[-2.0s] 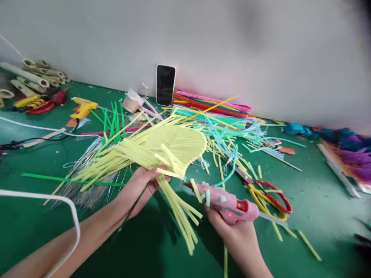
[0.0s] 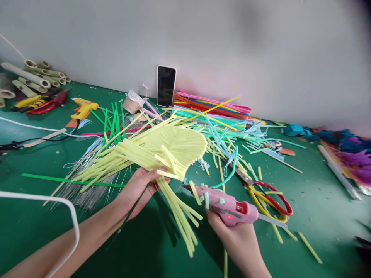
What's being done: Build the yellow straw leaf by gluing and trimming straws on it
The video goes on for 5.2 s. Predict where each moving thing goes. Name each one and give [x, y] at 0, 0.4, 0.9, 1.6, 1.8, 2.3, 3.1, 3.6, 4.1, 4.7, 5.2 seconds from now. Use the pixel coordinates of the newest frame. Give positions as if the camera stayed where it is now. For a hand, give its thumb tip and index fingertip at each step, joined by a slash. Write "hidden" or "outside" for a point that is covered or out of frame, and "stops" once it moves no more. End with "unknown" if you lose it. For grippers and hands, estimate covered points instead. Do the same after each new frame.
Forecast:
pink glue gun: [225, 205] [226, 204] [226, 204] [225, 205] [225, 207] [282, 184] [285, 195] stops
right hand: [210, 208]/[212, 218] [209, 207]/[210, 214] [209, 207]/[213, 217] [209, 208]/[213, 220] [209, 208]/[210, 216] [279, 188]/[290, 186] [187, 209]/[182, 210] [185, 205]/[174, 199] [193, 203]/[191, 198] [176, 199]/[170, 201] [185, 209]/[179, 193]

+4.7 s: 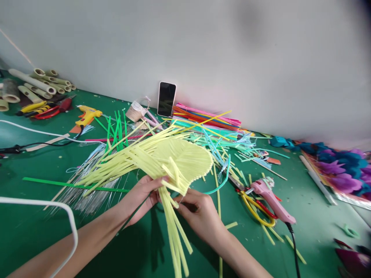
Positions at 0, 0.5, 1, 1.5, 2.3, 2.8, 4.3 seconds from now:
left hand: [170, 177]/[170, 178] [169, 178]/[168, 179] [172, 181]/[167, 182] [171, 179]/[170, 180] [174, 182]/[172, 183] [173, 179]/[175, 177] [176, 185]/[177, 182]
right hand: [175, 203]/[170, 205] [184, 212]/[178, 197] [184, 207]/[179, 203] [191, 202]/[186, 213] [181, 195]/[178, 205] [196, 196]/[190, 198] [186, 197]/[184, 207]

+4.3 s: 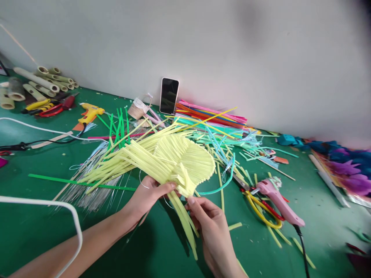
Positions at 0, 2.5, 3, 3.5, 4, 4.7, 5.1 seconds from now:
yellow straw leaf: [177, 164] [169, 158] [172, 158] [174, 160] stops
pink glue gun: [276, 198] [267, 198] [276, 196] stops
left hand: [179, 184]/[180, 181] [167, 173]/[165, 171] [169, 175]/[165, 172] [173, 180]/[168, 179] [174, 179]/[170, 178] [173, 178]/[169, 177] [174, 179]/[174, 174]
right hand: [189, 197]/[187, 207] [241, 192]/[249, 195] [221, 201]/[220, 198] [184, 199]/[190, 195] [185, 198]/[190, 192] [184, 198]/[191, 193] [188, 193]/[187, 197]

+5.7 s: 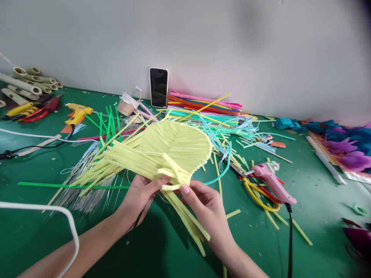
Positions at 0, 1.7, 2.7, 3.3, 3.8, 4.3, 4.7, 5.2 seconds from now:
yellow straw leaf: [169, 157] [166, 155] [167, 157] [169, 158] [170, 162] [172, 173] [171, 174] [124, 140]
red and yellow scissors: [250, 183] [262, 198] [319, 194] [233, 190] [230, 181] [217, 197] [217, 195] [217, 198]
long teal straw: [221, 175] [221, 175] [317, 176] [261, 176] [240, 180] [245, 180] [248, 180] [253, 180]
left hand: [171, 176]/[170, 169] [161, 168]/[163, 164] [161, 168]/[164, 164] [161, 170]/[164, 170] [164, 176]/[168, 175] [164, 183]/[168, 180] [163, 184]/[166, 178] [144, 154]/[154, 152]
right hand: [180, 185]/[176, 188] [277, 200]/[286, 213] [298, 208]/[268, 191] [242, 196]/[239, 193] [243, 182]/[232, 176] [228, 199]/[223, 191] [229, 197]/[222, 187] [211, 207]/[218, 207]

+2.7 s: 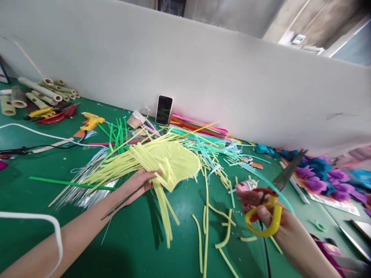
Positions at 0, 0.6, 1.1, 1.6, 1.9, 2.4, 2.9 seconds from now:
yellow straw leaf: [168, 164] [169, 166] [170, 169] [170, 179] [170, 179] [137, 148] [134, 155]
red and yellow scissors: [271, 197] [217, 196] [216, 189] [205, 202] [205, 200] [205, 201] [178, 196]
long teal straw: [268, 183] [236, 183] [223, 188] [226, 188] [228, 187] [232, 187] [232, 187]
left hand: [163, 173]/[165, 171] [163, 174]/[164, 175] [165, 180]/[167, 181] [164, 186]/[166, 185] [164, 186]/[165, 183] [152, 160]/[157, 160] [153, 170]/[157, 172]
right hand: [258, 205]/[243, 197] [224, 201]/[222, 198] [226, 191]/[218, 186] [214, 204]/[211, 197] [215, 203]/[210, 193] [200, 209]/[205, 209] [177, 206]/[182, 203]

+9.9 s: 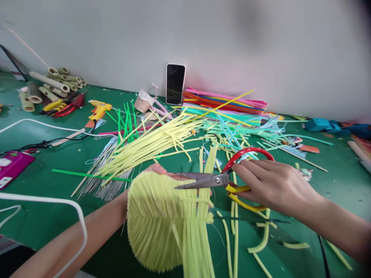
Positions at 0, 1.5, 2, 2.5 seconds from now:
red and yellow scissors: [226, 181] [225, 179] [225, 168] [229, 181]
right hand: [234, 180]/[238, 176] [228, 168]/[245, 174] [232, 164]/[244, 168] [237, 176]/[238, 175]

